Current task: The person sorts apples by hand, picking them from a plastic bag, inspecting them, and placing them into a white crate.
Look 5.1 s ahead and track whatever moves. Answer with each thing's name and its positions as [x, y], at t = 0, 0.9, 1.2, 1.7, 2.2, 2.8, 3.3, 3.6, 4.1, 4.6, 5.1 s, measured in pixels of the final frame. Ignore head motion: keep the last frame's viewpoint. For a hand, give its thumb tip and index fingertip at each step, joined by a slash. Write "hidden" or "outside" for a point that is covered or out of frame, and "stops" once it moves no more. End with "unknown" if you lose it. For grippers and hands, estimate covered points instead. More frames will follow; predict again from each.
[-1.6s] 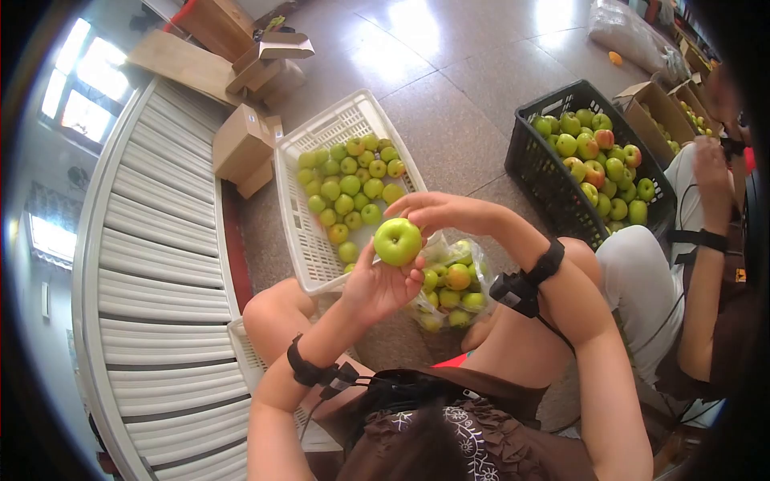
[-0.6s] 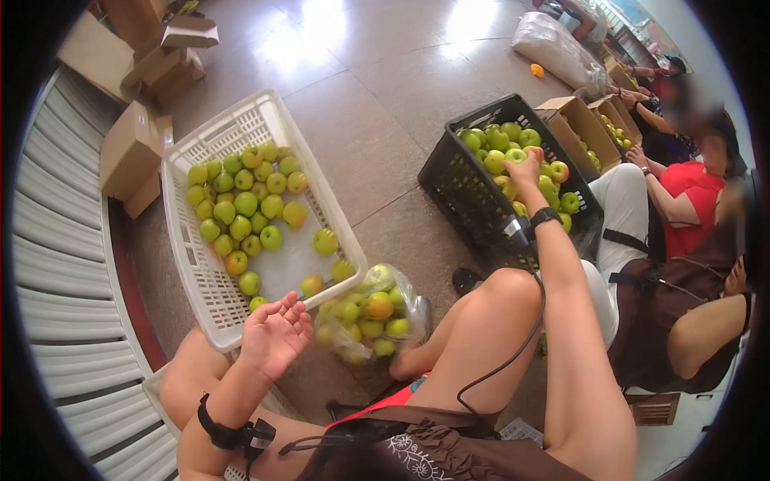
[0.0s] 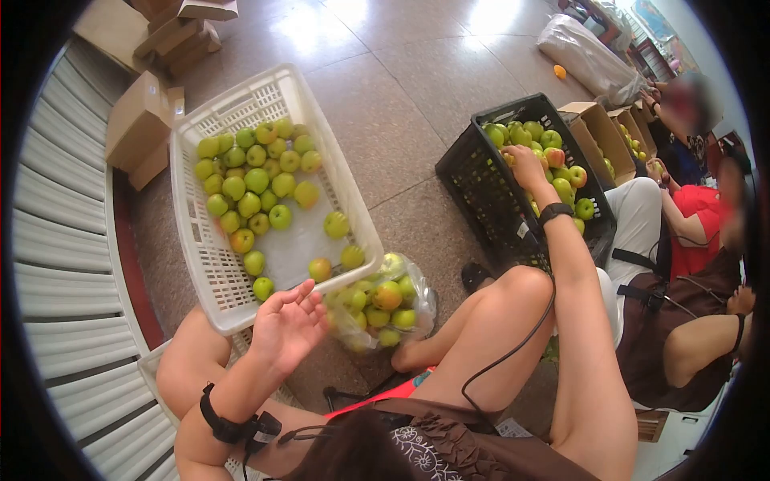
yellow-green apple with a brown scar: [337, 225] [337, 225] [339, 221] [317, 211] [296, 249] [310, 294] [311, 294] [319, 304] [325, 300] [323, 294] [312, 280]
left hand: [294, 291]/[308, 284] [325, 233]/[324, 213] [335, 231]/[332, 208] [320, 225]/[316, 196] [248, 202]/[328, 231] [275, 279]/[335, 286] [283, 290]/[342, 292] [322, 314]/[340, 304] [345, 333]/[332, 294] [334, 322]/[339, 300] [271, 274]/[332, 296]
right hand: [516, 161]/[506, 147] [455, 213]/[450, 203] [472, 178]/[468, 173] [436, 190]/[434, 186] [399, 226]/[389, 219] [320, 312]/[298, 272] [322, 321]/[303, 272] [326, 312]/[301, 278] [329, 288]/[303, 275] [336, 257]/[298, 267] [336, 277]/[312, 248]

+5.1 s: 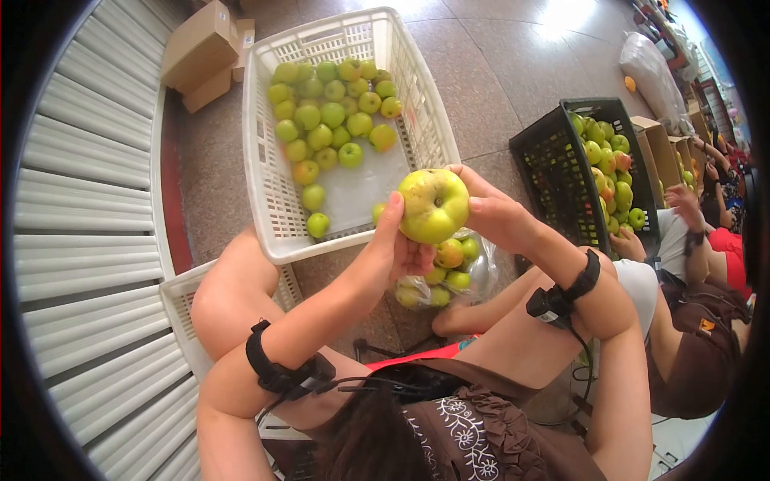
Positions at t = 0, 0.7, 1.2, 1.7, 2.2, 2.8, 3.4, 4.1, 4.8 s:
yellow-green apple with a brown scar: [432, 206] [463, 210] [454, 231] [426, 232] [417, 245] [450, 201] [620, 171] hidden hidden
left hand: [391, 189]/[443, 229] [415, 199]/[409, 237] [418, 207]/[454, 204] [393, 189]/[453, 206] [408, 212]/[452, 240] [412, 226]/[419, 250] [415, 233]/[423, 244] [423, 237]/[429, 242] [331, 121]/[329, 102]
right hand: [472, 203]/[428, 175] [469, 182]/[434, 201] [477, 222]/[429, 296] [479, 227]/[427, 302] [466, 217]/[437, 211] [461, 193]/[439, 191] [625, 161]/[621, 159] [638, 98]/[621, 83] [428, 200]/[426, 210]

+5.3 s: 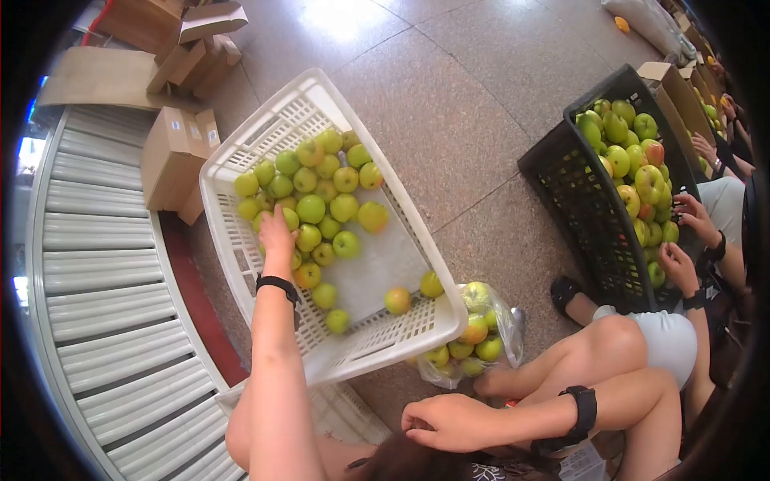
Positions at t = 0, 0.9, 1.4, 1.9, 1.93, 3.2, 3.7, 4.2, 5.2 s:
large green apple: [286, 220] outside outside [437, 398] [447, 382] hidden hidden hidden hidden
green apple with a red blush: [398, 301] [398, 301] [398, 301] [398, 301] [398, 301] [398, 301] [398, 301] [398, 301] outside
left hand: [296, 233]/[279, 206] outside outside [398, 412]/[444, 403] [397, 408]/[437, 399] [374, 375]/[384, 365] [331, 296]/[322, 278] [401, 300]/[402, 282] outside/[395, 450]
right hand: [412, 435]/[411, 425] [437, 366]/[429, 355] [444, 391]/[422, 376] [418, 410]/[412, 350] [429, 388]/[429, 326] [604, 91]/[620, 73] outside/[494, 445] [505, 441]/[496, 395] outside

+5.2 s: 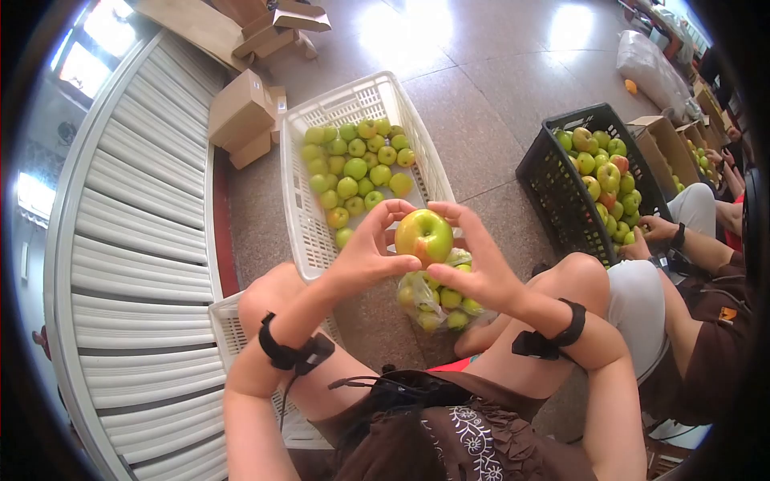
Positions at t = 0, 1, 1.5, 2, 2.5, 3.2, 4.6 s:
green apple with a red blush: [423, 238] [410, 242] [416, 240] [433, 224] [592, 126] [574, 140] hidden
left hand: [420, 265]/[415, 211] [381, 216]/[412, 233] [393, 218]/[430, 243] [420, 240]/[420, 206] [416, 246]/[426, 234] [411, 237]/[418, 229] [409, 200]/[409, 181]
right hand: [432, 268]/[437, 208] [426, 221]/[411, 225] [439, 214]/[421, 266] [435, 206]/[426, 217] [580, 124]/[599, 118] [565, 136]/[575, 120] [454, 274]/[444, 248]

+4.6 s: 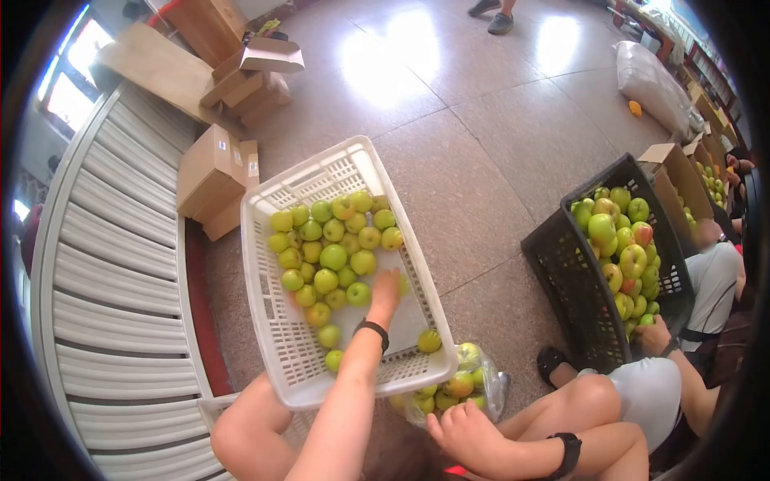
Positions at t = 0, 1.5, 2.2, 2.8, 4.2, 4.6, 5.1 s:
yellow-green apple with an orange blush: [398, 285] [430, 474] [429, 469] [429, 468] [434, 467] [440, 469] [621, 298]
left hand: [397, 295]/[396, 274] outside outside [170, 372]/[147, 333] [178, 341]/[143, 289] [244, 438]/[226, 404] [248, 471]/[233, 454]
right hand: [444, 441]/[434, 413] [438, 478]/[417, 473] [436, 470]/[413, 468] [441, 468]/[415, 467] [445, 465]/[420, 468] [459, 466]/[426, 472] [643, 297]/[622, 287]

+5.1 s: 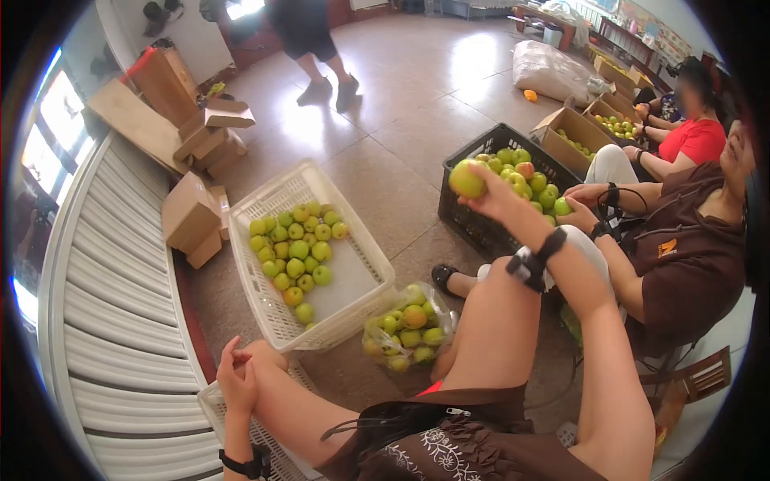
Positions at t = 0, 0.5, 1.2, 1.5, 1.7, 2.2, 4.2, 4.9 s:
yellow-green apple with an orange blush: [468, 178] [535, 209] hidden hidden hidden hidden hidden hidden
right hand: [472, 164]/[465, 171] [526, 201]/[534, 204] [517, 167]/[512, 169] [461, 133]/[448, 134] [411, 195]/[399, 195] [407, 233]/[399, 232] unknown

